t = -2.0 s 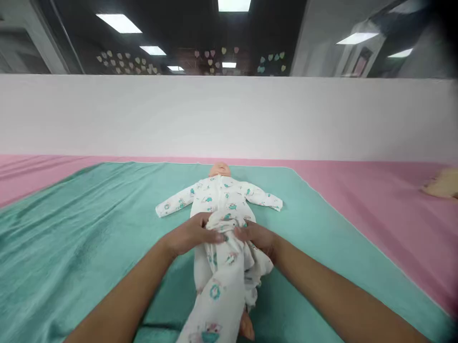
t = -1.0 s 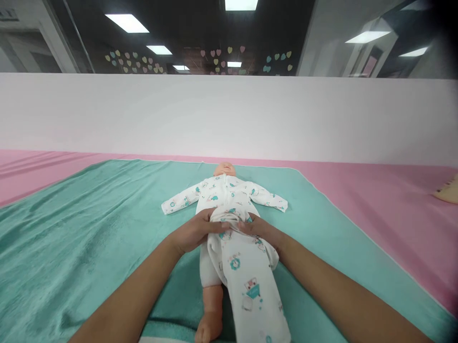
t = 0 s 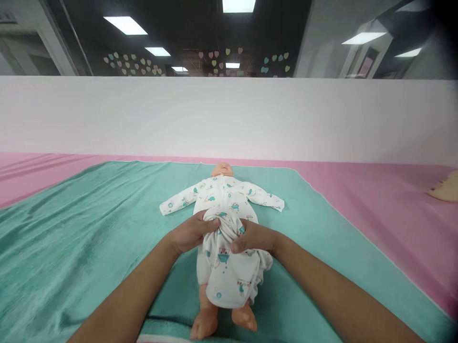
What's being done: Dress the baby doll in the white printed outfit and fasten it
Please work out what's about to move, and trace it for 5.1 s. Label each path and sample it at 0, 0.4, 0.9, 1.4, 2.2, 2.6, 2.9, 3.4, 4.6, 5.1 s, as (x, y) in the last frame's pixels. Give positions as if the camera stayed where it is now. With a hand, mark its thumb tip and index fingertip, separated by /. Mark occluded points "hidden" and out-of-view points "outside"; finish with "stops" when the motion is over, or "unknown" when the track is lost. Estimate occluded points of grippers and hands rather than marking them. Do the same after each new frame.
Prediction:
white printed baby pants: (232, 259) (232, 256) (230, 252) (230, 250) (224, 252) (234, 256) (239, 265) (230, 271) (214, 294) (208, 284)
left hand: (221, 222)/(233, 225) (225, 225)/(235, 222) (224, 219)/(234, 216) (219, 243)/(231, 225) (210, 233)/(215, 222) (225, 237)/(228, 203) (220, 260)/(241, 220) (213, 257)/(216, 247) (221, 334)/(207, 309) unknown
right hand: (231, 252)/(216, 237) (237, 230)/(220, 223) (235, 226)/(221, 223) (237, 240)/(222, 228) (230, 272)/(217, 254) (234, 244)/(233, 244) (242, 278)/(221, 250) (223, 258)/(216, 246) (224, 306)/(220, 278) (228, 314)/(216, 279)

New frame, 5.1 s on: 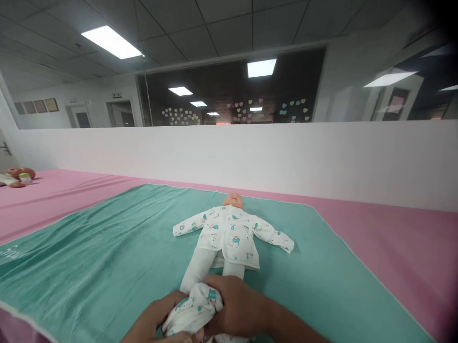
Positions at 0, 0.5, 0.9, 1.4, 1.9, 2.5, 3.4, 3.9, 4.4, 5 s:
white printed baby pants: (196, 311) (198, 302) (211, 302) (216, 295) (216, 295) (212, 301) (228, 290) (229, 269) (224, 260) (228, 268)
white printed baby shirt: (230, 232) (230, 232) (230, 232) (226, 222) (222, 226) (217, 217) stops
baby doll: (225, 250) (223, 251) (220, 236) stops
right hand: (204, 342)/(202, 304) (204, 330)/(197, 300) (222, 276)/(220, 262) (229, 258)/(231, 245) (290, 244)/(296, 256) (235, 313)/(239, 302) (242, 259)/(234, 227) (248, 232)/(236, 226) (243, 220)/(239, 220) (248, 231)/(248, 232)

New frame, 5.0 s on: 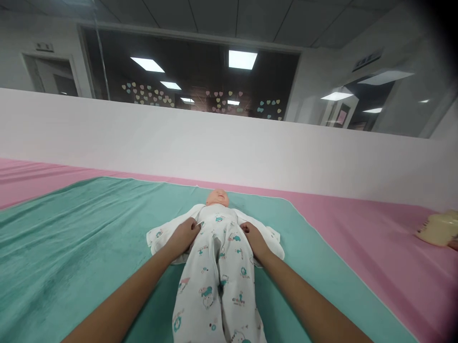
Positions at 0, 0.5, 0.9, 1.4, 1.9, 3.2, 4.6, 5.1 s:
white printed baby pants: (218, 273) (219, 278) (222, 278) (226, 279) (225, 283) (222, 276) (226, 279) (223, 280)
left hand: (201, 224)/(196, 231) (206, 233)/(207, 232) (211, 236)/(213, 224) (214, 238)/(216, 226) (208, 237)/(211, 231) (200, 216)/(202, 218) (206, 241)/(206, 234) unknown
right hand: (239, 231)/(239, 231) (237, 232)/(229, 228) (239, 230)/(231, 227) (239, 228)/(228, 231) (238, 238)/(235, 235) (229, 212)/(231, 218) (241, 224)/(239, 226) (240, 217)/(232, 221)

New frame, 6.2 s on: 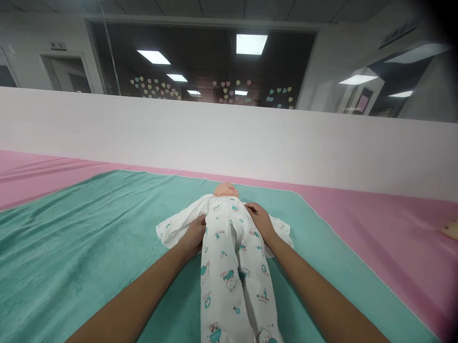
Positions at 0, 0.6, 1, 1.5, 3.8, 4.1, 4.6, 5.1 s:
white printed baby pants: (235, 265) (234, 266) (232, 269) (232, 277) (236, 293) (238, 294) (232, 283) (232, 279)
left hand: (219, 230)/(221, 223) (214, 223)/(215, 219) (210, 213)/(209, 214) (206, 210)/(205, 213) (215, 217)/(216, 222) (220, 221)/(217, 232) (220, 225)/(220, 228) (226, 236)/(226, 238)
right hand: (247, 208)/(243, 207) (248, 207)/(246, 204) (231, 212)/(226, 201) (254, 219)/(247, 221) unknown

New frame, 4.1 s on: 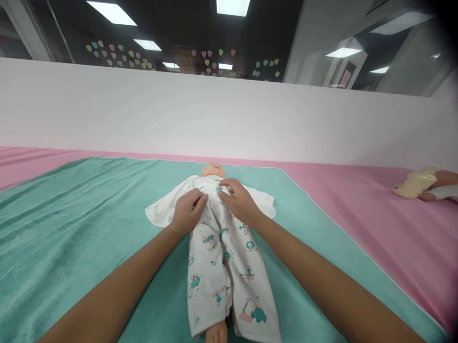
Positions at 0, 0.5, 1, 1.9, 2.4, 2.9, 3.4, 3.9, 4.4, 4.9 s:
white printed baby pants: (225, 252) (220, 246) (221, 243) (221, 242) (227, 238) (228, 240) (226, 242) (227, 243) (227, 246) (228, 249)
left hand: (207, 196)/(204, 207) (207, 200)/(208, 203) (213, 209)/(214, 211) (213, 204)/(214, 204) (220, 208)/(217, 207) (221, 208)/(223, 204) (212, 204)/(219, 197) (224, 193)/(223, 199) (221, 198)/(227, 199) (217, 225)/(226, 220)
right hand: (222, 193)/(219, 188) (203, 182)/(214, 183) (208, 175)/(213, 179) (224, 175)/(227, 182) (233, 180)/(237, 186) (234, 181)/(235, 186) (239, 183)/(243, 189) (234, 184)/(238, 191) (234, 184)/(236, 190) (241, 195)/(238, 188)

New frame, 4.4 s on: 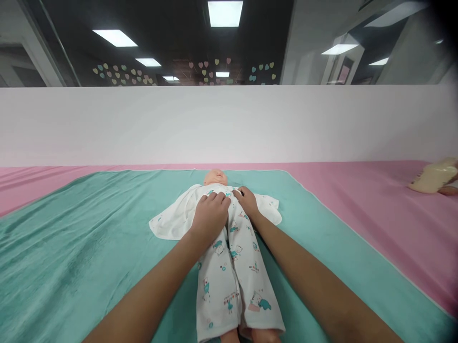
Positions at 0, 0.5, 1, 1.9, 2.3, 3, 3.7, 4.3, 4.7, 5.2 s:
white printed baby pants: (230, 257) (231, 261) hidden hidden (229, 258) (229, 246) (229, 245) (228, 251) stops
left hand: (222, 206)/(228, 207) (218, 236)/(228, 230) unknown
right hand: (235, 190)/(238, 196) (243, 202)/(240, 194) (257, 248)/(243, 237) (258, 248)/(243, 231) (256, 247)/(241, 236) (240, 231)/(231, 221) (247, 244)/(242, 248) (270, 218)/(264, 221) (265, 210)/(266, 211) (226, 226)/(222, 228)

